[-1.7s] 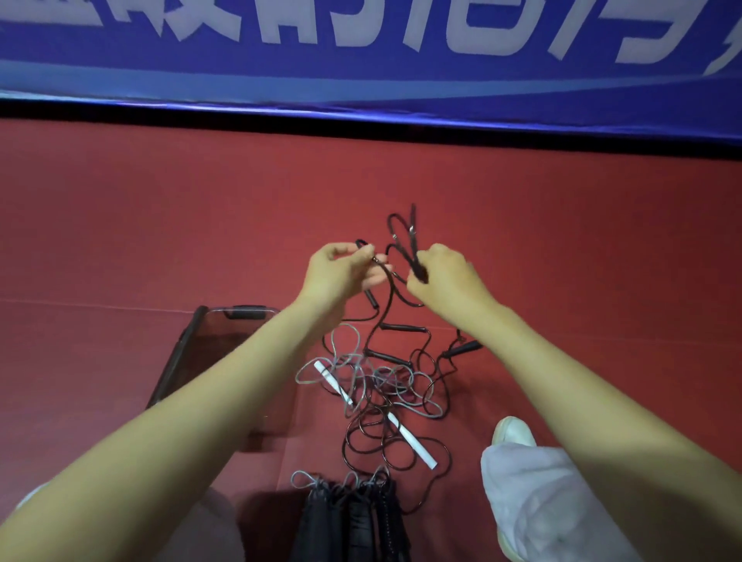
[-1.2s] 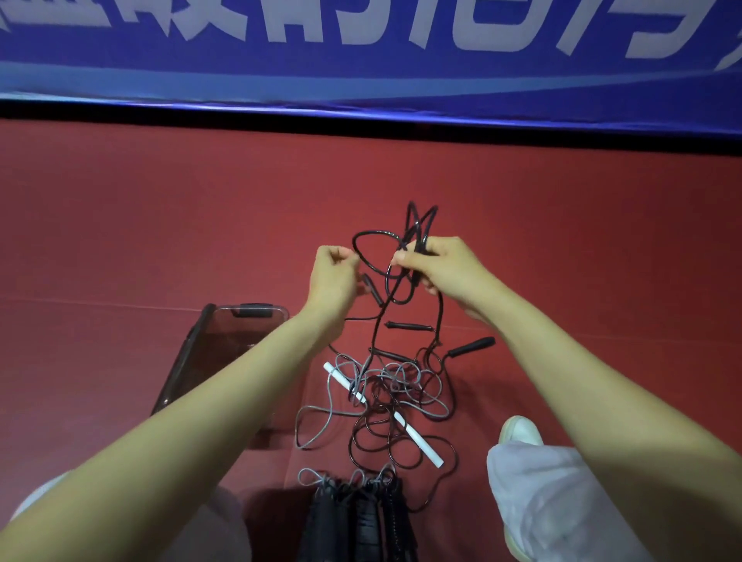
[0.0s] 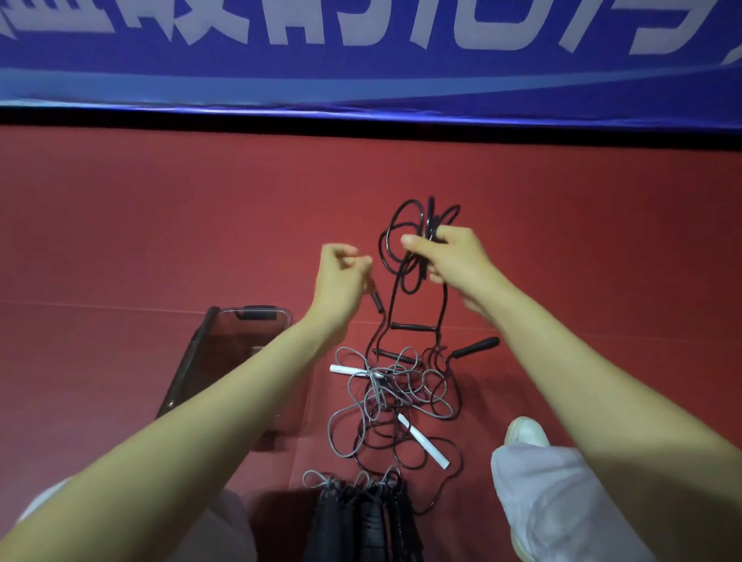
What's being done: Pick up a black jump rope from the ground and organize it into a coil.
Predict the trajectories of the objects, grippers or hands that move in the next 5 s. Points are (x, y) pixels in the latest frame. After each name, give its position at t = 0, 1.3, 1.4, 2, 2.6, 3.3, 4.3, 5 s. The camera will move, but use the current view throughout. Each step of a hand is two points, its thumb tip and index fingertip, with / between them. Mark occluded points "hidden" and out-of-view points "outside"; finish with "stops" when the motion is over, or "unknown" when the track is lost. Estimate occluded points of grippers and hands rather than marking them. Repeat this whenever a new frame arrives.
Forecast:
black jump rope with thick handles: (417, 246) (413, 242) (419, 239) (383, 312) (424, 278) (399, 305) (356, 292) (375, 324)
left hand: (369, 261)/(361, 253) (397, 319)/(404, 306) (390, 334)/(393, 333) (380, 249)/(378, 249) (408, 339)/(406, 342) (367, 247)/(384, 258) (352, 275)/(341, 274) (371, 332)/(359, 316)
right hand: (402, 239)/(411, 246) (407, 229)/(406, 239) (414, 225)/(413, 233) (419, 266)/(437, 232) (433, 208)/(420, 221) (396, 273)/(391, 288) (444, 307)/(454, 318) (448, 311)/(454, 321)

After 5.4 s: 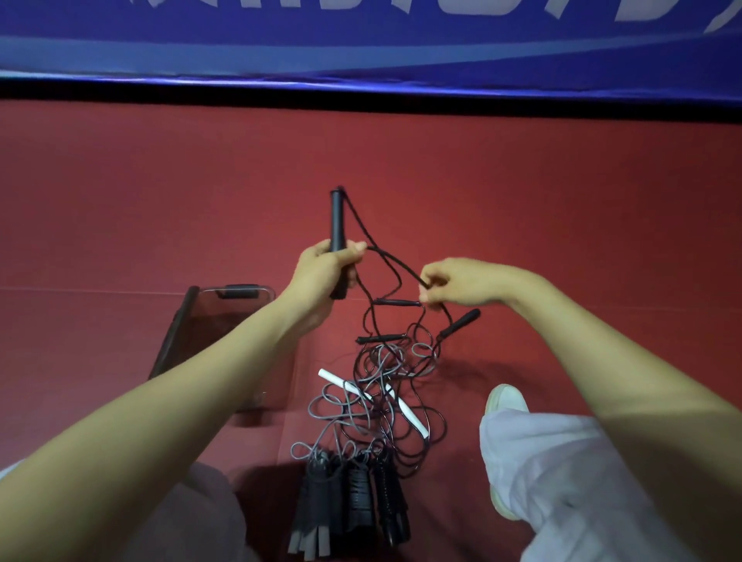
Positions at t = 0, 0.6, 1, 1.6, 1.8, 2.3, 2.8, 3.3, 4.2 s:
black jump rope with thick handles: (369, 255) (372, 252) (376, 241) (380, 232) (379, 236) (361, 233) (379, 225) (378, 242) (390, 236)
left hand: (364, 252)/(353, 250) (365, 243)/(354, 245) (389, 254)/(377, 252) (387, 246)/(377, 226) (390, 253)/(379, 242) (365, 249)/(351, 213) (380, 231)/(376, 210) (366, 240)/(351, 220) (380, 236)/(387, 239)
right hand: (420, 299)/(429, 302) (433, 305)/(436, 310) (396, 257)/(407, 249) (397, 251)/(388, 258) (399, 262)/(398, 269) (417, 278)/(415, 280) (413, 308)/(417, 308) (411, 226)/(413, 238) (404, 216)/(408, 218)

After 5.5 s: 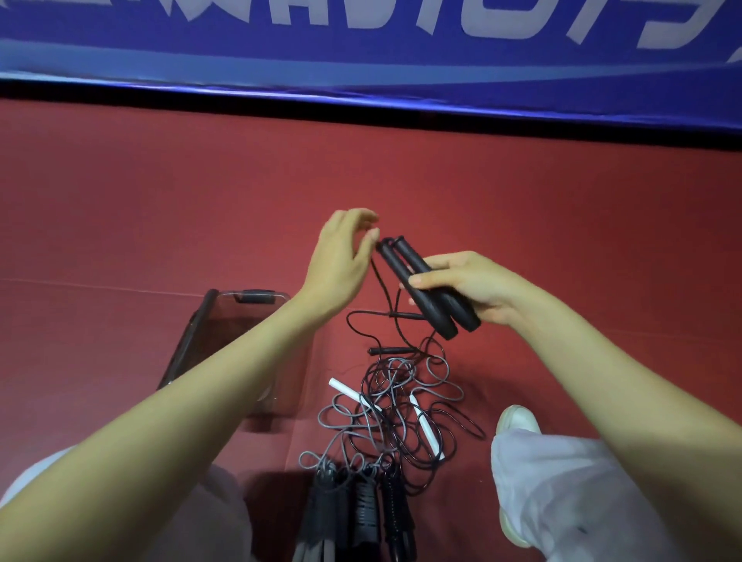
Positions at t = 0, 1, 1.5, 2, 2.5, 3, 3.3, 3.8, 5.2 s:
black jump rope with thick handles: (424, 290) (407, 264) (447, 211) (483, 206) (423, 216) (409, 229) (406, 249) (421, 233) (398, 243)
left hand: (372, 229)/(378, 224) (383, 229)/(372, 255) (386, 213)/(396, 237) (444, 271)/(436, 280) (391, 213)/(390, 210) (381, 216)/(386, 218) (354, 201)/(356, 197) (412, 226)/(418, 222) (401, 224)/(406, 221)
right hand: (409, 285)/(402, 279) (402, 286)/(400, 253) (434, 224)/(440, 214) (484, 171)/(472, 183) (408, 243)/(415, 221) (401, 261)/(406, 231) (392, 281)/(399, 254) (392, 260)/(394, 244) (373, 267)/(373, 255)

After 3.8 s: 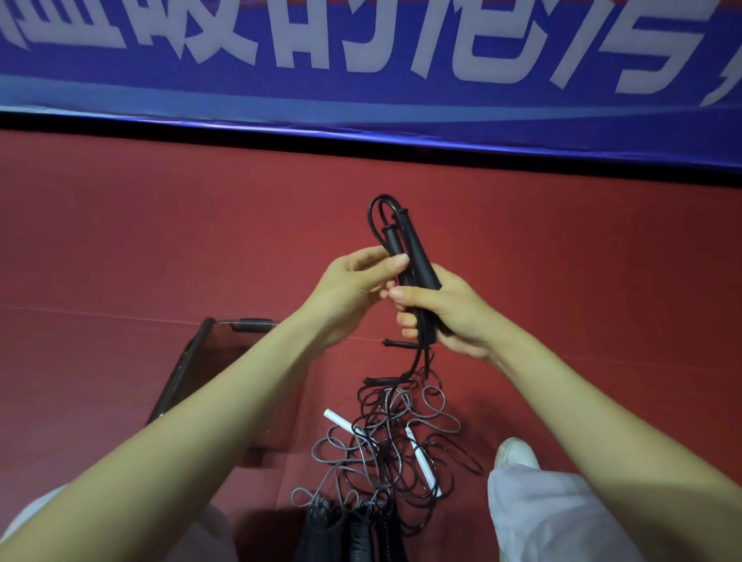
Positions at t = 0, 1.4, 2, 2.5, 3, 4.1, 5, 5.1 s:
black jump rope with thick handles: (414, 269) (392, 279) (434, 224) (415, 239) (441, 234) (358, 352) (397, 284) (404, 266)
left hand: (405, 262)/(411, 259) (395, 261)/(400, 258) (409, 253)/(431, 271) (394, 291)/(377, 309) (428, 290)/(409, 273) (340, 342)/(346, 336) (412, 306)/(402, 314) (406, 287)/(407, 306)
right hand: (386, 295)/(389, 279) (368, 302)/(368, 290) (407, 242)/(403, 249) (403, 259)/(408, 269) (416, 242)/(414, 252) (375, 386)/(377, 374) (422, 311)/(423, 270) (420, 297)/(427, 254)

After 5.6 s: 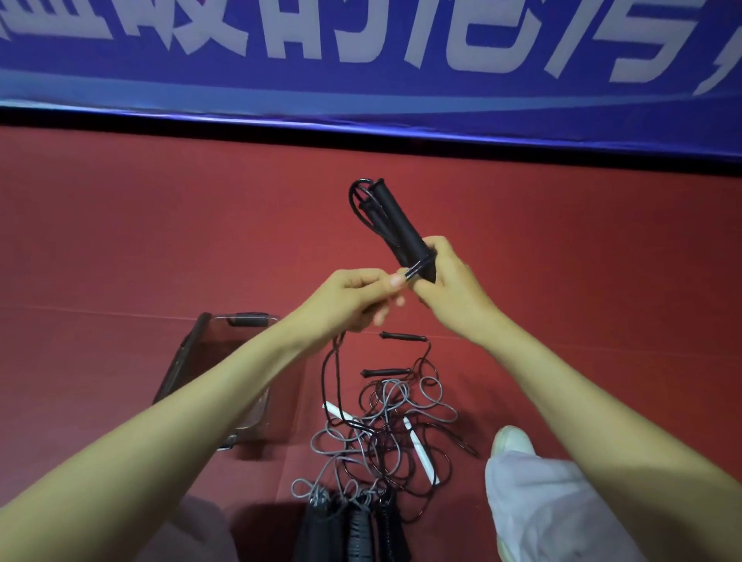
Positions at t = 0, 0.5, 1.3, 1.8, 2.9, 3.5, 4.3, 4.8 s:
black jump rope with thick handles: (400, 234) (396, 247) (370, 368) (397, 262) (422, 226) (393, 325) (400, 243) (399, 255)
left hand: (407, 276)/(405, 301) (397, 283)/(405, 268) (381, 346)/(382, 332) (383, 267)/(397, 264) (377, 275)/(395, 282) (390, 320)/(386, 314) (389, 284)/(388, 280) (396, 260)/(367, 296)
right hand: (405, 280)/(407, 251) (408, 236)/(396, 257) (375, 380)/(395, 360) (408, 279)/(426, 257) (433, 216)/(413, 244) (386, 345)/(405, 330) (400, 267)/(419, 237) (403, 237)/(393, 260)

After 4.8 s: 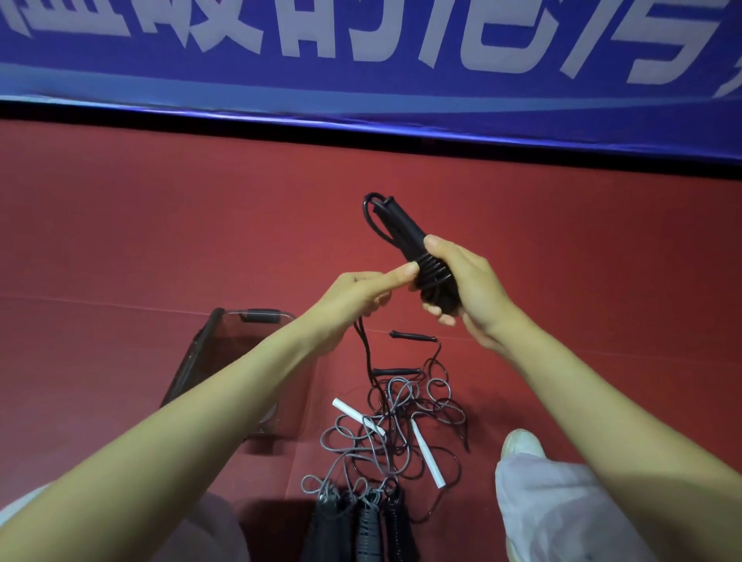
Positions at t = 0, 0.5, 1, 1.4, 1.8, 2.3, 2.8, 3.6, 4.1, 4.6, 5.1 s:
black jump rope with thick handles: (420, 255) (432, 242) (401, 365) (429, 243) (423, 246) (424, 265) (431, 259) (423, 271) (429, 247) (424, 274) (451, 255)
left hand: (417, 260)/(387, 295) (397, 284)/(356, 291) (396, 335)/(392, 324) (416, 291)/(430, 311) (402, 278)/(402, 287) (409, 275)/(418, 284) (381, 280)/(391, 275) (407, 277)/(417, 299) (402, 265)/(415, 290) (409, 273)/(413, 264) (400, 262)/(420, 284)
right hand: (424, 237)/(412, 259) (450, 220)/(405, 252) (381, 364)/(404, 364) (432, 263)/(445, 217) (415, 268)/(426, 239) (424, 249)/(414, 260) (438, 232)/(409, 264) (421, 284)/(423, 246) (423, 264)/(432, 228) (424, 244)/(410, 275) (457, 220)/(427, 268)

